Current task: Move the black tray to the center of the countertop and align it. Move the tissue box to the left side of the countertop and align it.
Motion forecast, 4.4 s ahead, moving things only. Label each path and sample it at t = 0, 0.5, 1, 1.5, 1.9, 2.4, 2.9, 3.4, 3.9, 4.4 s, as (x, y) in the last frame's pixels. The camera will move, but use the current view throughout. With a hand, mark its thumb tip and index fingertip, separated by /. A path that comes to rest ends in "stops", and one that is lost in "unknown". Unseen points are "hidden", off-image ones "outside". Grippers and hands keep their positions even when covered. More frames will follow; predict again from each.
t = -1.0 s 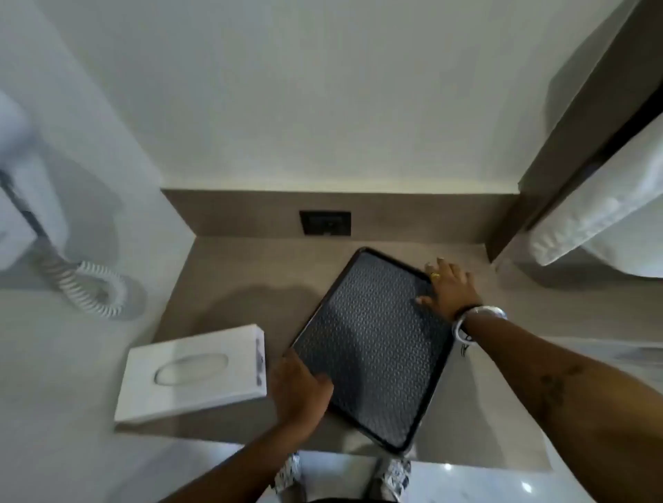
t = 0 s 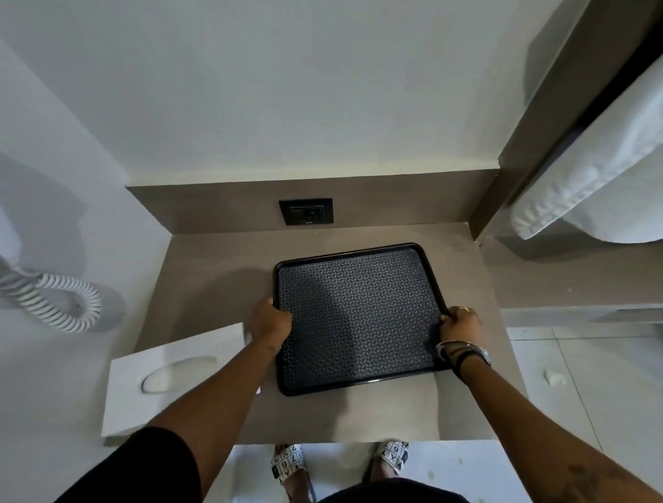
black textured tray: (358, 317) (350, 318) (350, 315) (350, 304) (345, 281) stops
white tissue box: (179, 378) (179, 378) (179, 378) (179, 378) (179, 378) (179, 378) (179, 378) (183, 374) (182, 311) (178, 289)
left hand: (285, 314)/(287, 312) (276, 310)/(282, 306) (335, 356)/(313, 319) (337, 359)/(320, 324) (330, 328)/(312, 299) (327, 318)/(311, 293) (268, 360)/(254, 296) (200, 416)/(196, 329) (214, 307)/(157, 279) (213, 273)/(155, 267)
right hand: (447, 320)/(449, 315) (436, 332)/(436, 329) (368, 363)/(389, 330) (356, 358)/(376, 329) (351, 330)/(371, 303) (350, 320)/(371, 295) (310, 388)/(320, 353) (277, 403)/(291, 357) stops

